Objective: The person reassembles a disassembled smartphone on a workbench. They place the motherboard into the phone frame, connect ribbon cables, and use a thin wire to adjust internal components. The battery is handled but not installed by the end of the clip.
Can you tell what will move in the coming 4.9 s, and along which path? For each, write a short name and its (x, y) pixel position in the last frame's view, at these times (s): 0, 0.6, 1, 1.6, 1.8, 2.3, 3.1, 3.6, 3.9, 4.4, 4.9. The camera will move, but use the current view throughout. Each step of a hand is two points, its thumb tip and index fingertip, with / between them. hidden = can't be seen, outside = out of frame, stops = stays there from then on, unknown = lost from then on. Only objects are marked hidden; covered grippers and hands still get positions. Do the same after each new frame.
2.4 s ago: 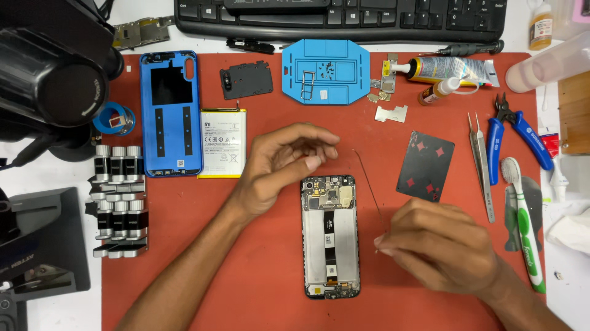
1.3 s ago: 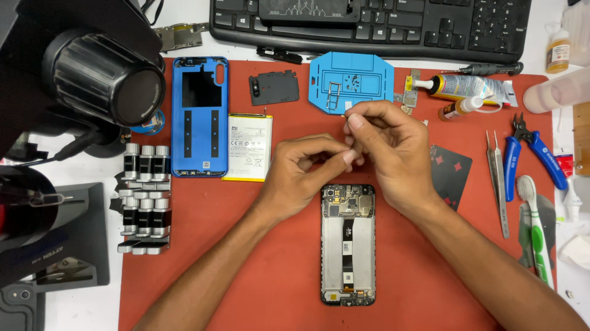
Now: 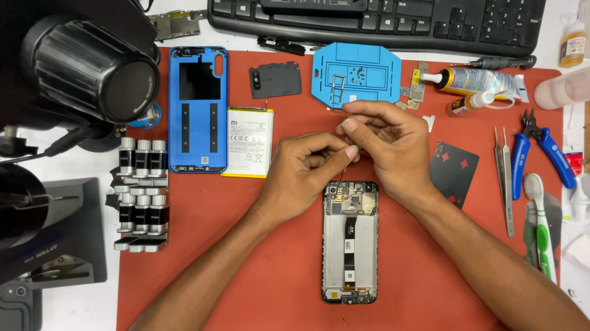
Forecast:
thin black antenna wire: (346, 167) (355, 181) (391, 237) (388, 266) (383, 240) (382, 261) (381, 257) (379, 247) (379, 246) (380, 245) (386, 254)
left hand: (353, 153)/(358, 156) (357, 182)/(352, 193) (389, 254)/(356, 257) (395, 251)/(366, 250) (392, 267)/(371, 261) (363, 293)/(349, 299) (371, 315)/(368, 297) (372, 321)/(363, 299) (369, 320)/(365, 297) (371, 318)/(372, 296) (374, 308)/(350, 295)
right hand: (347, 121)/(347, 106) (344, 136)/(341, 131) (386, 221)/(387, 214) (383, 237)/(383, 231) (381, 233)/(382, 228) (378, 236)/(382, 230) (376, 234)/(382, 227) (369, 217)/(383, 218) (371, 214)/(382, 217) (373, 213)/(385, 217) (388, 232)/(395, 234)

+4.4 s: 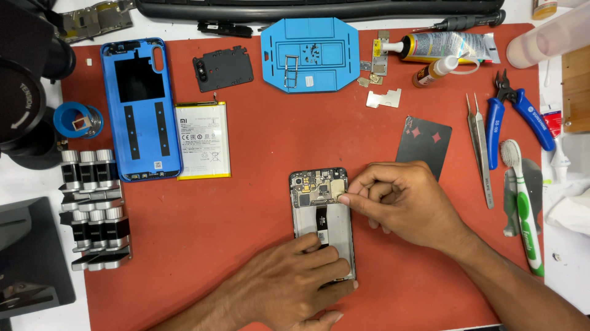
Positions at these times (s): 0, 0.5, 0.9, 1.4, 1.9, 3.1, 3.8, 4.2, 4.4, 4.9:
thin black antenna wire: (352, 234) (356, 243) (363, 210) (347, 227) (379, 225) (368, 218) stops
left hand: (346, 310)/(348, 286) (347, 300)/(324, 288) (336, 264)/(335, 257) (322, 224)/(323, 203) (320, 205)/(336, 174) (333, 215)/(340, 179) (328, 213)/(336, 179) stops
right hand: (342, 200)/(355, 203) (357, 220)/(365, 220) (357, 177)/(362, 177) (353, 184)/(348, 174) (352, 185)/(355, 178) (351, 187)/(353, 187) stops

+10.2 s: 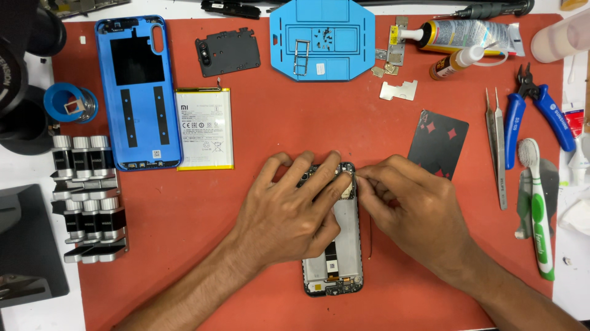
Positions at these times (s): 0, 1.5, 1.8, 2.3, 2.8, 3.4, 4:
thin black antenna wire: (370, 218) (383, 213) (382, 213) (387, 214) (385, 213) (379, 209) (379, 208)
left hand: (334, 207)/(343, 172) (315, 193)/(327, 164) (321, 207)/(336, 168) (345, 217)/(338, 167) (345, 234)/(343, 156) (345, 227)/(339, 149) (345, 219)/(338, 149)

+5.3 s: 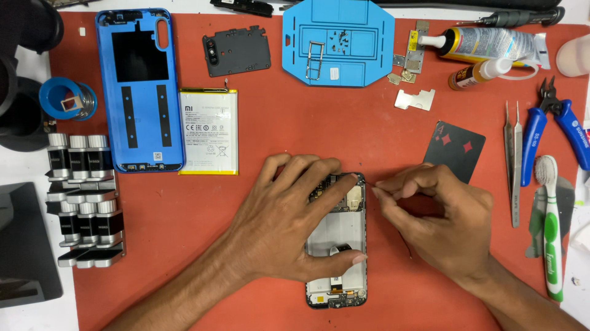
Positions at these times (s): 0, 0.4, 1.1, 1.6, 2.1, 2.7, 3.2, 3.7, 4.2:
left hand: (364, 256)/(353, 182) (354, 302)/(354, 185) (367, 252)/(354, 185) (367, 250)/(354, 186) (365, 245)/(355, 185) (364, 239)/(355, 188) (366, 242)/(356, 186) (362, 243)/(352, 191) (361, 241)/(354, 188)

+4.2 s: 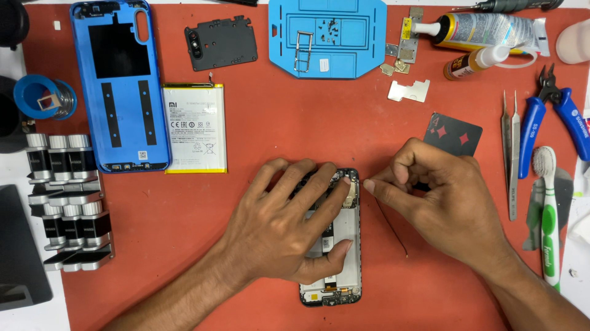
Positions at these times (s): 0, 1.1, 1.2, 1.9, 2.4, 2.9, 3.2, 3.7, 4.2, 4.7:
thin black antenna wire: (386, 219) (386, 219) (386, 219) (386, 217) (386, 219) (384, 219) (384, 220) (384, 206) (355, 179) (240, 72)
left hand: (352, 238)/(345, 184) (352, 227)/(349, 181) (352, 225)/(347, 180) (352, 245)/(343, 188) (354, 233)/(351, 180) (362, 240)/(340, 189) (368, 245)/(346, 180) (351, 219)/(339, 177) (322, 206)/(327, 196) (201, 69)/(202, 62)
right hand: (371, 184)/(407, 190) (372, 183)/(411, 191) (372, 184)/(411, 192) (372, 185)/(410, 190) (372, 184)/(408, 191) (373, 185)/(409, 192) (373, 187)/(408, 194) (380, 176)/(417, 178) (394, 162)/(430, 147) (290, 64)/(287, 69)

